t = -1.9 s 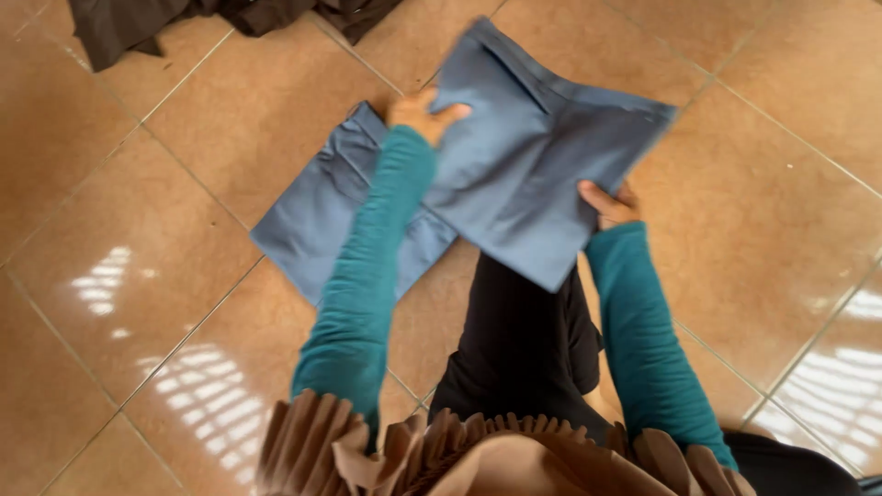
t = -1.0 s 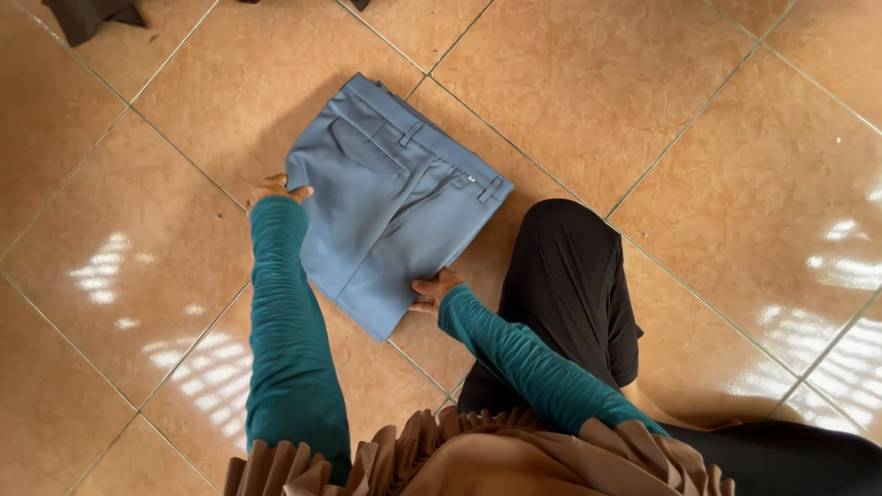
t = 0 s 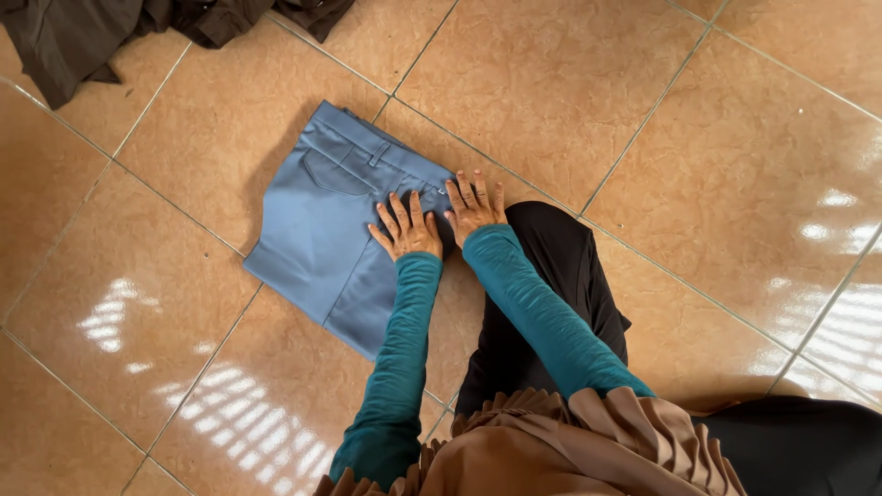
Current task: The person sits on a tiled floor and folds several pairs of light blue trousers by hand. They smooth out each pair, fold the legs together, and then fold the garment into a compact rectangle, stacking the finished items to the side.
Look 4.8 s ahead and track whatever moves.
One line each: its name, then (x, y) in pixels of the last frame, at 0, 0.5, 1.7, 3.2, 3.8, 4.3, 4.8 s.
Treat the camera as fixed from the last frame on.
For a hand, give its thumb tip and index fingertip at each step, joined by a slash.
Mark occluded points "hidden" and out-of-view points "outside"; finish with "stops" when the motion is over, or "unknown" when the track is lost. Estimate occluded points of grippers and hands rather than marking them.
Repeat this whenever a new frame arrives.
left hand: (430, 215)/(413, 193) (488, 183)/(475, 153) (722, 251)/(718, 221) outside outside outside outside
right hand: (446, 213)/(448, 183) (510, 182)/(520, 153) (725, 262)/(756, 251) outside outside unknown

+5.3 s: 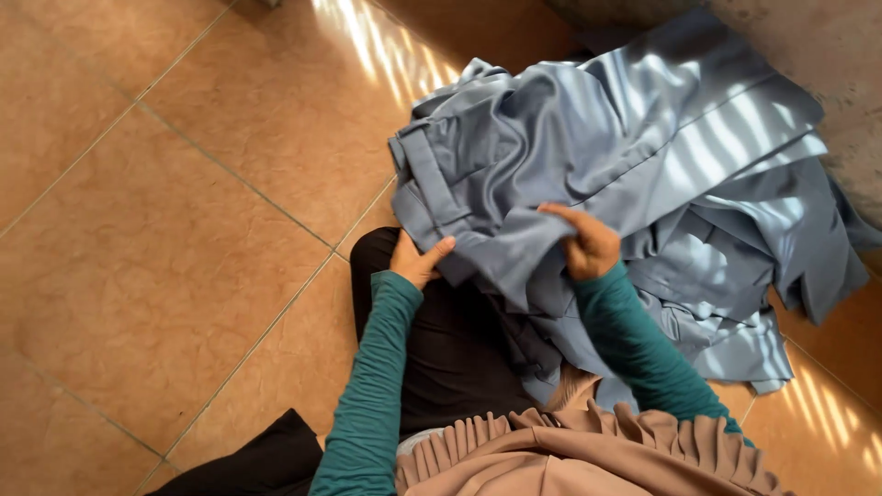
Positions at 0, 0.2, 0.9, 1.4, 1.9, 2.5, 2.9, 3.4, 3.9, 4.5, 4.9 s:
light blue trousers: (586, 158) (576, 149) (551, 152) (514, 164) (451, 167) (228, 241) (160, 314) (151, 318) (112, 398) (116, 406) (61, 398)
left hand: (449, 234)/(420, 210) (429, 247)/(390, 219) (354, 254)/(348, 243) (331, 252)/(292, 260) (233, 258)/(169, 261) (40, 432)/outside outside (174, 376)/(156, 353) outside (210, 429)/(181, 392) (164, 401)/(138, 394)
right hand: (572, 235)/(544, 209) (589, 161)/(580, 142) (458, 193)/(445, 176) (389, 275)/(362, 271) (438, 247)/(447, 239) (283, 305)/(275, 300) (255, 320)/(258, 320) (272, 294)/(275, 294) (270, 349)/(264, 338) (314, 282)/(294, 248) (239, 227)/(228, 214)

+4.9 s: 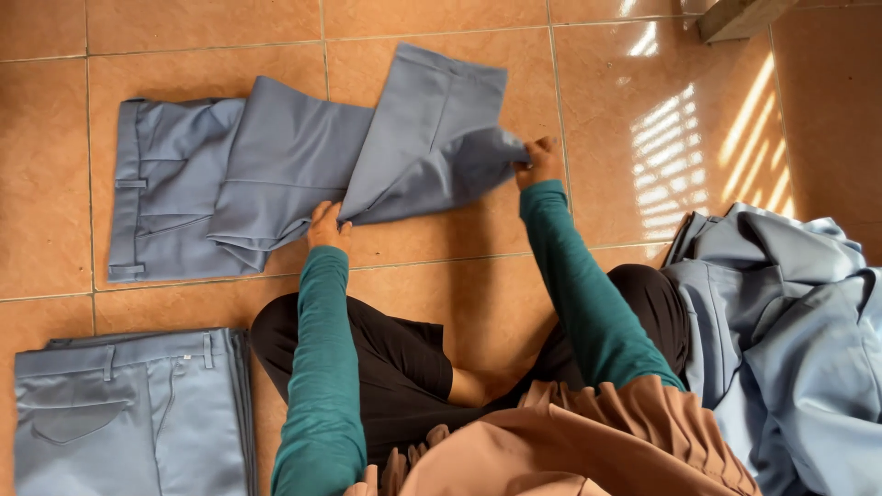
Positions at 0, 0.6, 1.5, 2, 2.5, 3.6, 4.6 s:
light blue trousers: (310, 165) (296, 175) (269, 173) (270, 165) (311, 167) (373, 184) (560, 216)
left hand: (349, 226)/(340, 206) (359, 227)/(357, 206) (386, 231)/(384, 212) (386, 220)/(384, 212) (387, 230)/(387, 225) (401, 258)/(403, 245) (555, 280)/(575, 243)
right hand: (514, 164)/(521, 149) (526, 204)/(519, 186) (382, 116)/(390, 83) (497, 116)/(512, 92) (604, 184)/(604, 191) (579, 203)/(599, 199) (701, 192)/(699, 162)

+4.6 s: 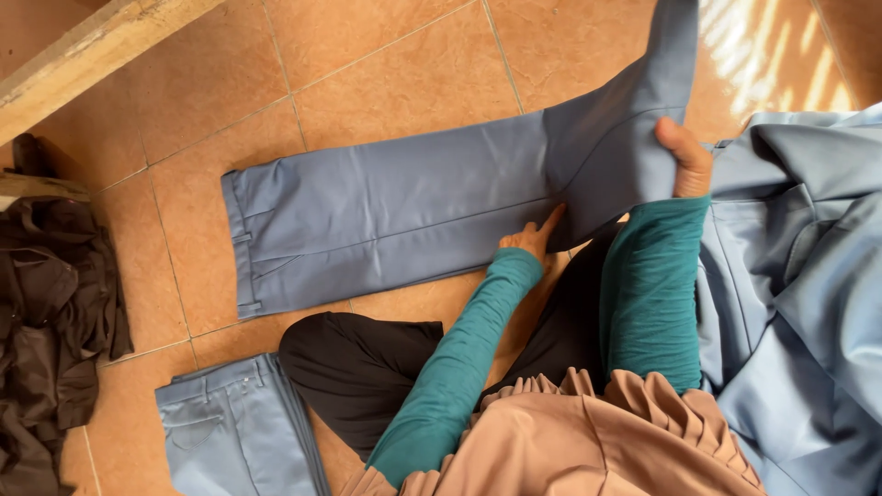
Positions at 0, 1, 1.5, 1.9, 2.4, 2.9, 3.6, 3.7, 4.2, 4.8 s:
light blue trousers: (448, 207) (386, 220) (374, 234) (391, 243) (396, 245) (423, 230) stops
left hand: (544, 254)/(556, 211) (393, 247)/(376, 233) (409, 284)/(394, 250) (466, 297)/(442, 249) (504, 297)/(496, 295) (477, 282)/(484, 276) (385, 284)/(372, 265) (380, 283)/(359, 261) (405, 266)/(383, 248) (405, 268)/(379, 246)
right hand: (628, 130)/(633, 93) (525, 184)/(532, 154) (520, 209)/(531, 199) (527, 204)/(539, 189) (366, 251)/(373, 236) (470, 254)/(452, 225) (432, 258)/(425, 227) (423, 264)/(414, 234) (492, 188)/(499, 162) (377, 179)/(377, 169)

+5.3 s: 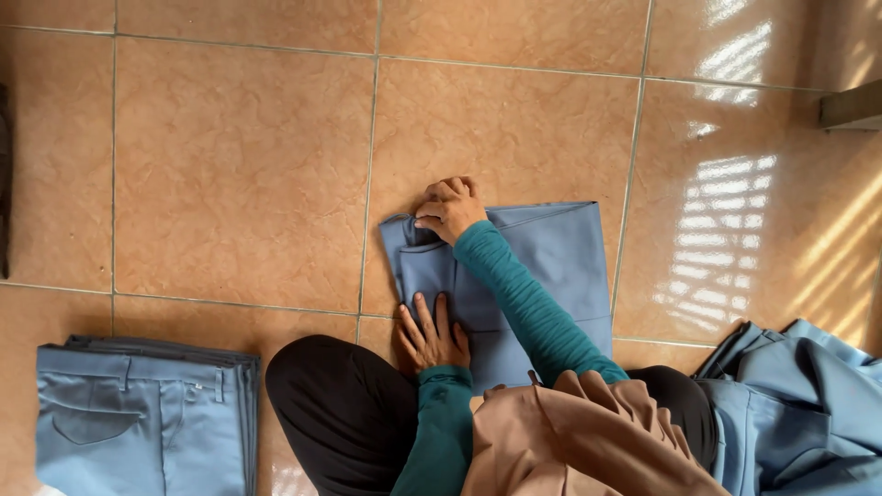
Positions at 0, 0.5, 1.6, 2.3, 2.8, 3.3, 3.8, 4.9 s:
light blue trousers: (499, 289) (490, 282) (490, 282) (506, 287) (428, 358) (491, 275) (495, 301) (98, 473)
left hand: (454, 325)/(442, 295) (450, 320)/(436, 291) (453, 325)/(439, 298) (454, 315)/(409, 296) (444, 396)/(404, 355) (506, 394)/(495, 420) (483, 385)/(444, 376) outside
right hand: (412, 220)/(418, 213) (481, 193)/(487, 177) (546, 320)/(568, 294) (514, 400)/(530, 350) (512, 408)/(500, 366) (511, 348)/(503, 349) (533, 349)/(524, 340) (149, 364)/(164, 337)

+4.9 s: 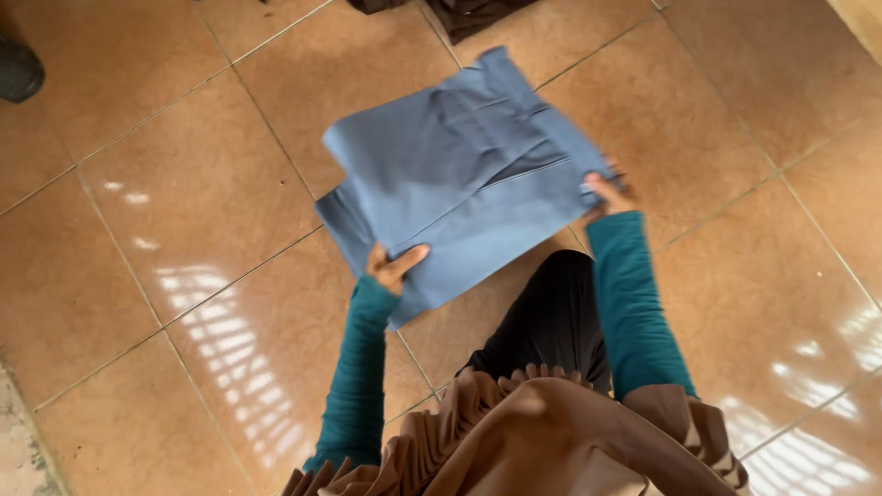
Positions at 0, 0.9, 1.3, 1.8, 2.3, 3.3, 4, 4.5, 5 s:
light blue trousers: (462, 186) (422, 208) (413, 207) (413, 207) (413, 207) (413, 207) (413, 207) (413, 207) hidden
left hand: (430, 263)/(417, 237) (388, 279)/(349, 270) (462, 235)/(454, 206) (480, 233)/(473, 206) (508, 227)/(503, 197) (647, 269)/(656, 239) (726, 349)/(745, 324) (802, 467)/(829, 452) outside
right hand: (595, 170)/(601, 166) (514, 224)/(528, 208) (497, 213)/(503, 187) (486, 234)/(486, 205) (513, 230)/(521, 200) (644, 274)/(671, 258) (720, 345)/(750, 340) (797, 461)/(828, 470) outside

